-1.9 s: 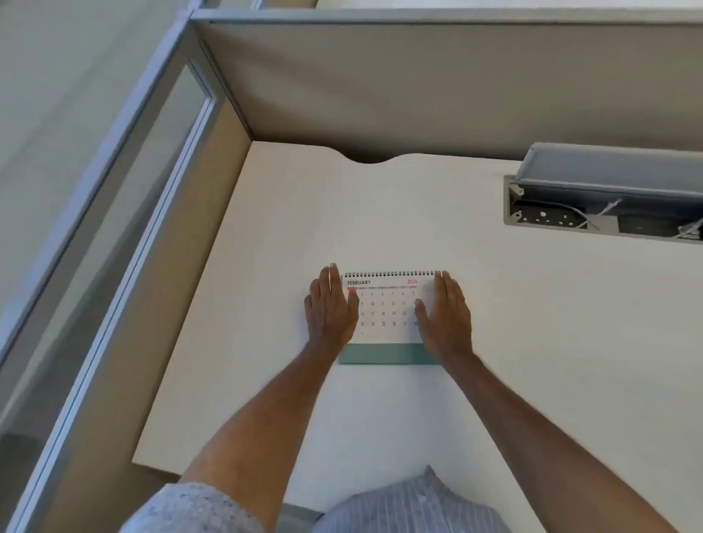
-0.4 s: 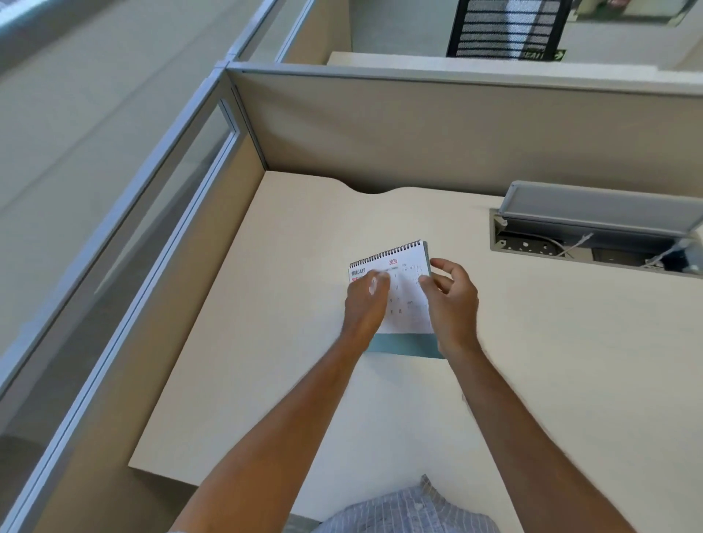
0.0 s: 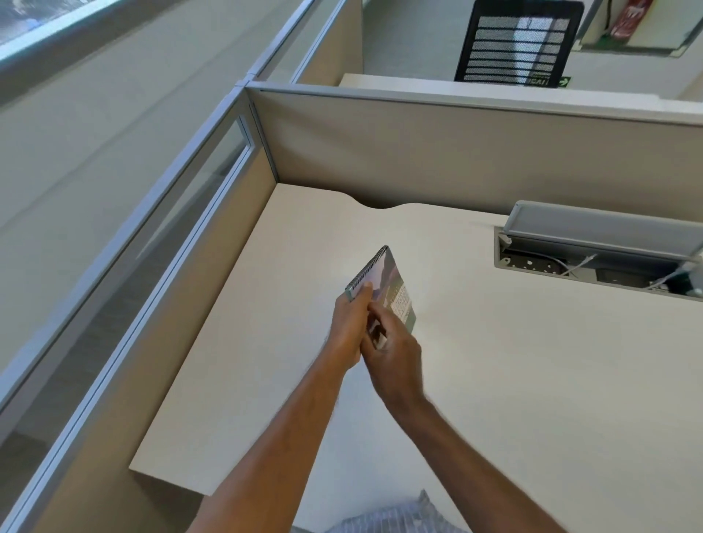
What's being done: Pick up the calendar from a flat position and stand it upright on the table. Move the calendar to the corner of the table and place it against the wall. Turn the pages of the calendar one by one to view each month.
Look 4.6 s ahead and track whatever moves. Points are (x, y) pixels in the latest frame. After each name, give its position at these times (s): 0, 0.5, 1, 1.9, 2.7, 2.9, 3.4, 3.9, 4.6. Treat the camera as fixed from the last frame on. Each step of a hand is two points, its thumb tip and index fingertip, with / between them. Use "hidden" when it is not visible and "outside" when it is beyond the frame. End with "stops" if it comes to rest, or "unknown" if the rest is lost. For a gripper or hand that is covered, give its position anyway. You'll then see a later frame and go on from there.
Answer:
spiral-bound desk calendar: (386, 290) (364, 304) (348, 291) (312, 203) (310, 203) (309, 202) (309, 203) (302, 196) (305, 196)
left hand: (367, 286)/(381, 294) (325, 277)/(322, 286) (293, 266)/(296, 266) (261, 191)/(262, 184) (257, 190)/(260, 186) (257, 191)/(260, 187) (257, 191)/(261, 186) (251, 195)/(259, 188) (256, 189)/(263, 191)
right hand: (357, 326)/(364, 302) (416, 295)/(429, 280) (398, 293)/(402, 276) (358, 210)/(353, 204) (351, 228)/(354, 212) (350, 223)/(354, 216) (350, 215)/(350, 214) (340, 166)/(340, 182) (348, 171)/(341, 167)

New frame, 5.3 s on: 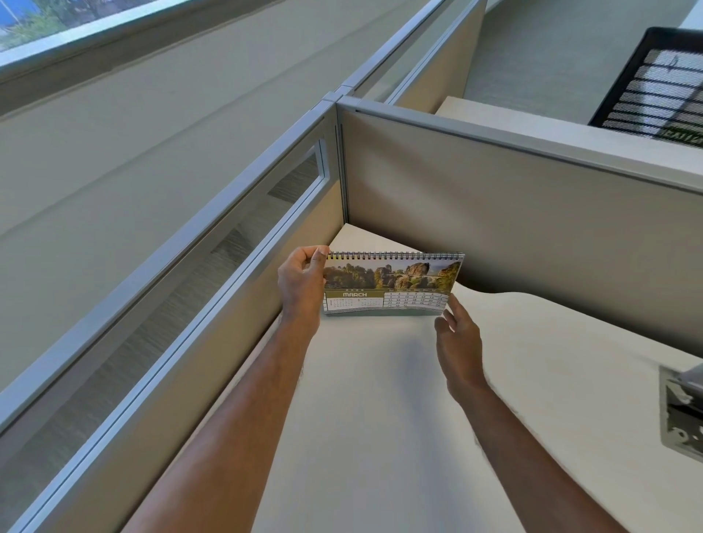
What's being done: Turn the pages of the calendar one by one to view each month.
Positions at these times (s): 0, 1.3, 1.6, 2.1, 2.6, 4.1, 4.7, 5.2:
right hand: (437, 317)/(444, 292) (475, 235)/(470, 219) (457, 278)/(453, 250) (452, 315)/(462, 285) (439, 310)/(451, 288) (469, 282)/(470, 268) (501, 227)/(461, 224) (474, 234)/(463, 225)

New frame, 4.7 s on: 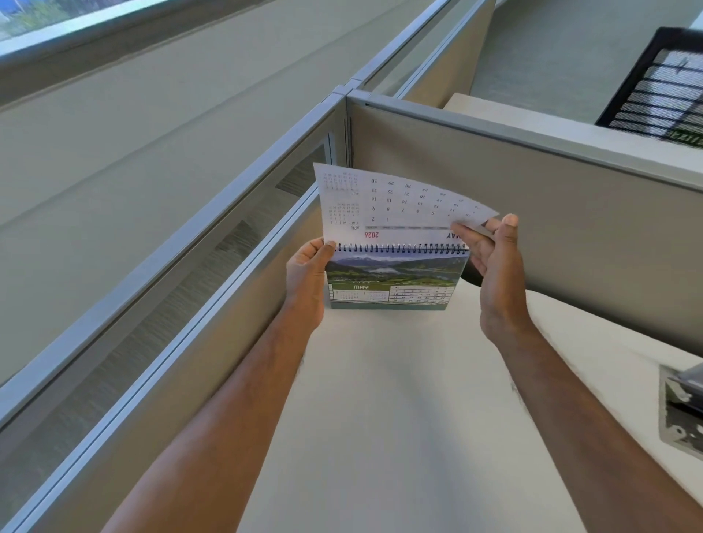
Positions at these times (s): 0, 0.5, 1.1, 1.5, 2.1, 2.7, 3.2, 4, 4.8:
left hand: (328, 245)/(335, 249) (333, 238)/(325, 237) (331, 241)/(334, 246) (329, 241)/(334, 245) (330, 240)/(337, 244) (332, 248)/(346, 248) (334, 243)/(339, 247) stops
right hand: (509, 222)/(469, 218) (482, 229)/(471, 220) (451, 305)/(450, 282) (448, 301)/(461, 285) (454, 303)/(461, 286) (511, 246)/(479, 230) (489, 239)/(481, 220) (470, 260)/(463, 237) (451, 292)/(454, 265)

